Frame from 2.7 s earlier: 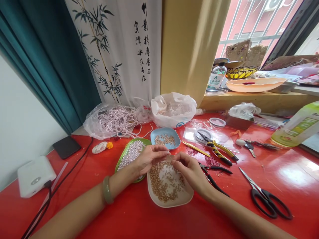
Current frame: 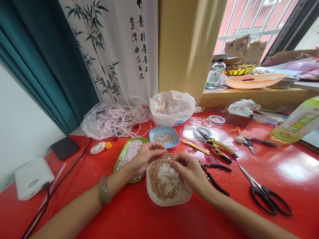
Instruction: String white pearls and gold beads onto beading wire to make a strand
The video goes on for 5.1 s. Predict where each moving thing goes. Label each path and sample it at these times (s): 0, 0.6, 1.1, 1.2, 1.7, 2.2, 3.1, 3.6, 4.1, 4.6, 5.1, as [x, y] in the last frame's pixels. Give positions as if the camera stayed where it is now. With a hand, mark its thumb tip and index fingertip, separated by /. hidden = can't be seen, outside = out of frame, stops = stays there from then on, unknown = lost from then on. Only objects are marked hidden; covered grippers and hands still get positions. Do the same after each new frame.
left hand: [166, 152]/[164, 149] [167, 154]/[166, 152] [167, 156]/[166, 149] [165, 152]/[163, 147] [141, 141]/[142, 141] [143, 146]/[145, 146] [165, 154]/[165, 152] [166, 157]/[167, 154] [159, 156]/[161, 157] [162, 164]/[161, 166] [167, 154]/[167, 156]

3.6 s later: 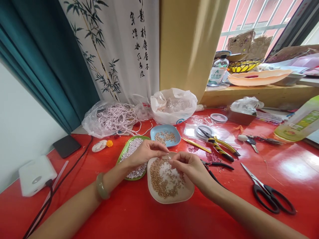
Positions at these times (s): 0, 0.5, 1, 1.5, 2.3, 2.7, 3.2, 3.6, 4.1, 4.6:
pearl and gold bead strand on wire: [169, 157] [171, 156] [170, 156] [169, 157] [169, 156] [169, 157] [170, 157] [169, 156] [170, 151] [183, 165]
left hand: [168, 155]/[168, 152] [160, 154]/[162, 155] [163, 162]/[162, 164] [169, 152]/[168, 154] [168, 151]/[167, 151] [167, 151]/[167, 151] [168, 153]/[168, 151] [169, 152]/[167, 153] [168, 148]/[169, 146] [180, 161]/[182, 160]
right hand: [169, 161]/[175, 167] [170, 159]/[173, 159] [170, 159]/[173, 159] [169, 161]/[172, 161] [169, 160]/[173, 162] [169, 161]/[173, 163] [169, 160]/[172, 161] [169, 160]/[170, 159] [173, 156]/[172, 159] [175, 156]/[174, 160]

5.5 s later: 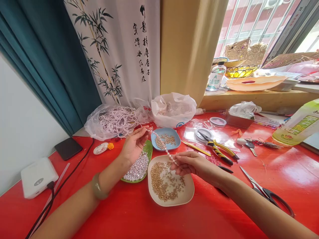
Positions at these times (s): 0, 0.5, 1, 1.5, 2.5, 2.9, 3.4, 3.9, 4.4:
left hand: [145, 131]/[147, 127] [142, 127]/[144, 123] [141, 129]/[143, 126] [143, 131]/[145, 127] [146, 133]/[148, 129] [148, 134]/[150, 130] [150, 135]/[152, 133] [152, 137]/[154, 134] [153, 138]/[155, 136]
right hand: [176, 157]/[172, 163] [175, 161]/[175, 167] [182, 156]/[178, 163] [182, 157]/[186, 166] [182, 155]/[189, 165] [183, 157]/[182, 165] [183, 159]/[184, 166] [183, 159]/[184, 167] [183, 159]/[182, 167]

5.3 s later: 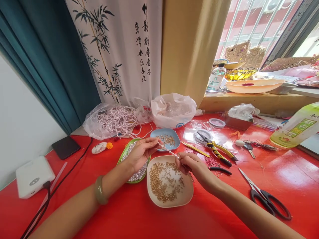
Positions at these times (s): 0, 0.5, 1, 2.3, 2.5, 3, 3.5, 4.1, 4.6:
pearl and gold bead strand on wire: [171, 153] [172, 154] [174, 155] [189, 173] [193, 176] [194, 179] [195, 182] [196, 185] [197, 187]
left hand: [157, 142]/[159, 140] [159, 144]/[161, 143] [160, 145]/[160, 145] [166, 150]/[165, 150] [166, 150]/[166, 151] [169, 151]/[167, 152] [169, 151]/[168, 153] [170, 154]/[170, 156] [171, 156]/[172, 157]

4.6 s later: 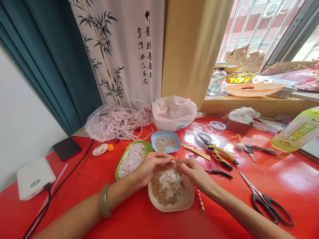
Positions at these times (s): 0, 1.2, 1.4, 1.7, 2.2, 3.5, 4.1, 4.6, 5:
pearl and gold bead strand on wire: [198, 191] [200, 194] [201, 195] [202, 198] [195, 182] [190, 181] [183, 185] stops
left hand: [172, 159]/[174, 160] [177, 165]/[177, 167] [180, 168]/[180, 169] [181, 169]/[182, 169] [179, 165]/[179, 168] [155, 189]/[152, 193] [163, 174]/[165, 181] [163, 178]/[163, 182] [165, 178]/[162, 184]
right hand: [179, 167]/[184, 174] [174, 162]/[171, 161] [173, 162]/[173, 166] [175, 161]/[177, 167] [177, 158]/[179, 164] [185, 160]/[186, 165] [181, 164]/[183, 170] stops

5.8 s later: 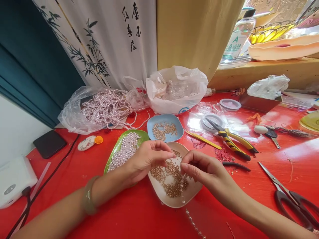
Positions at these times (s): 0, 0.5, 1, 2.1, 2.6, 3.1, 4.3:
pearl and gold bead strand on wire: [185, 208] [186, 215] [183, 219] [183, 218] [182, 217] [186, 212] [184, 210]
left hand: [174, 156]/[171, 154] [174, 156]/[173, 153] [176, 155]/[176, 156] [177, 159]/[175, 155] [178, 160]/[176, 156] [181, 159]/[180, 159] [184, 171]/[186, 168]
right hand: [182, 165]/[185, 172] [180, 168]/[183, 174] [178, 165]/[182, 173] [177, 163]/[180, 171] [177, 162]/[180, 169] [186, 158]/[184, 160] [200, 147]/[196, 151]

